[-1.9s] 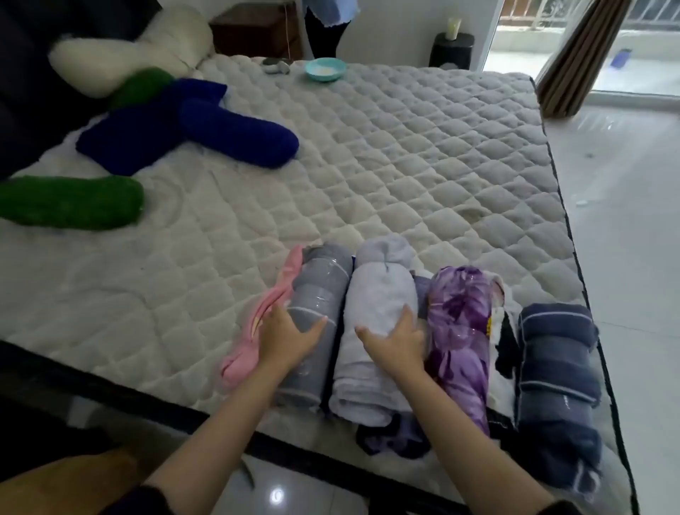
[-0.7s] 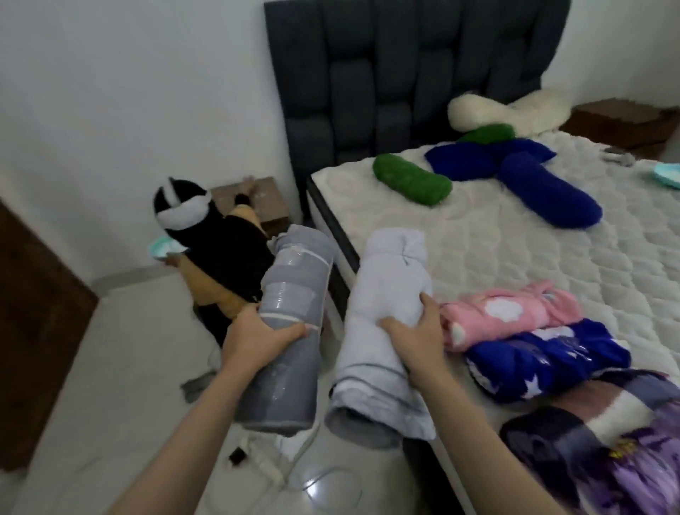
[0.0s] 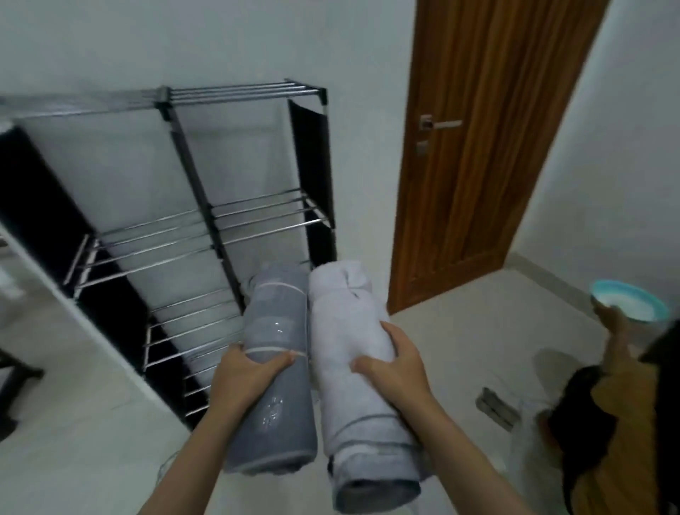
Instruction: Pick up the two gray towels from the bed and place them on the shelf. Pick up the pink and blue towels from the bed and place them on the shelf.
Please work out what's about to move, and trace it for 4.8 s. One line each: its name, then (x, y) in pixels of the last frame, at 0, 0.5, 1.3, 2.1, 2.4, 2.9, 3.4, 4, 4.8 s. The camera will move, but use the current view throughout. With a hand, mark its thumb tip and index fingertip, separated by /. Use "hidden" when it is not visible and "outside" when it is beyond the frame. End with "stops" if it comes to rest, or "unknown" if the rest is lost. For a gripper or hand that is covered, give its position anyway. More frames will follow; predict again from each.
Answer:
dark gray rolled towel: (275, 366) (138, 333) (105, 242) (99, 239) stops
light gray rolled towel: (357, 377) (228, 317) (160, 235) stops
left hand: (299, 351)/(267, 351) (158, 301)/(124, 327) (112, 217)/(87, 227) (303, 314)/(282, 302) (582, 467)/(536, 399) unknown
right hand: (354, 361)/(375, 320) (211, 299)/(222, 264) (134, 205)/(153, 191) (331, 315)/(360, 294) (651, 514)/outside unknown

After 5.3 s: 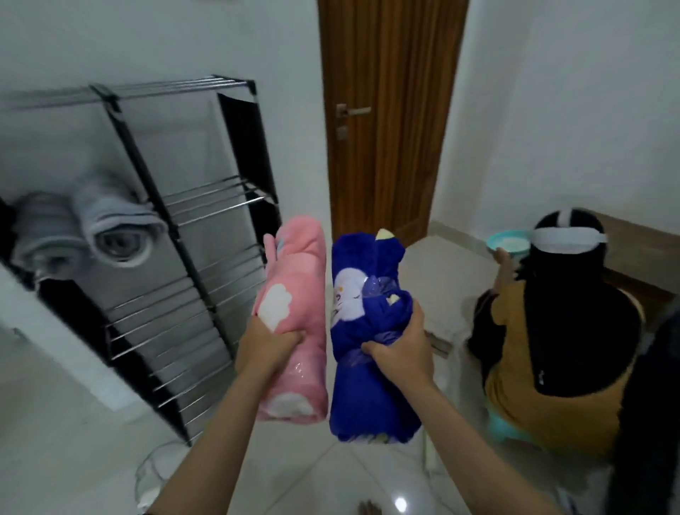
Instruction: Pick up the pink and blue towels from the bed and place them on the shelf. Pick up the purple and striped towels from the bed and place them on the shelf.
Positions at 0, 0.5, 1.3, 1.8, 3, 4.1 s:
pink rolled towel: (293, 319) (219, 230) (191, 186) stops
royal blue rolled towel: (371, 334) (278, 225) (232, 186) stops
left hand: (310, 333)/(268, 314) (231, 229)/(200, 233) (200, 175)/(164, 179) (245, 189)/(219, 188) outside outside
right hand: (364, 346)/(406, 297) (274, 225)/(287, 191) (217, 181)/(228, 156) (267, 186)/(275, 175) unknown

